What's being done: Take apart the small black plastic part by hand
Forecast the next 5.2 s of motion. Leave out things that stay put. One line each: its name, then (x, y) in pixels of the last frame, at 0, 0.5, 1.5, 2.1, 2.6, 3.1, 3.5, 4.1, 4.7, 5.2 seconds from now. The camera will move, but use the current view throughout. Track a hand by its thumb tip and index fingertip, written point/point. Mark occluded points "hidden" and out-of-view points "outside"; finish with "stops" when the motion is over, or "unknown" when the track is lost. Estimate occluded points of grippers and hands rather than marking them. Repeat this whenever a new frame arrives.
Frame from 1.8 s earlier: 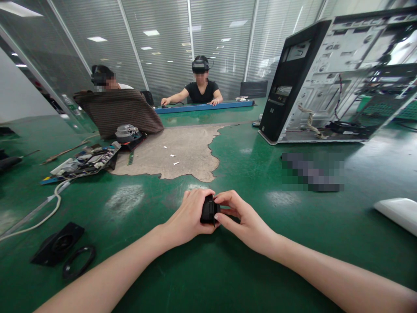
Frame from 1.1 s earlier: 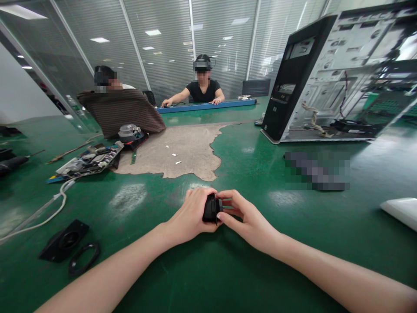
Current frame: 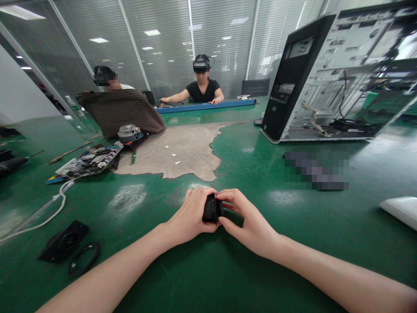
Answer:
right hand: (230, 219)/(224, 202) (224, 214)/(228, 201) (225, 209)/(223, 204) (226, 212)/(223, 207) (225, 213)/(221, 204) (226, 207)/(222, 202) (226, 212)/(224, 205) stops

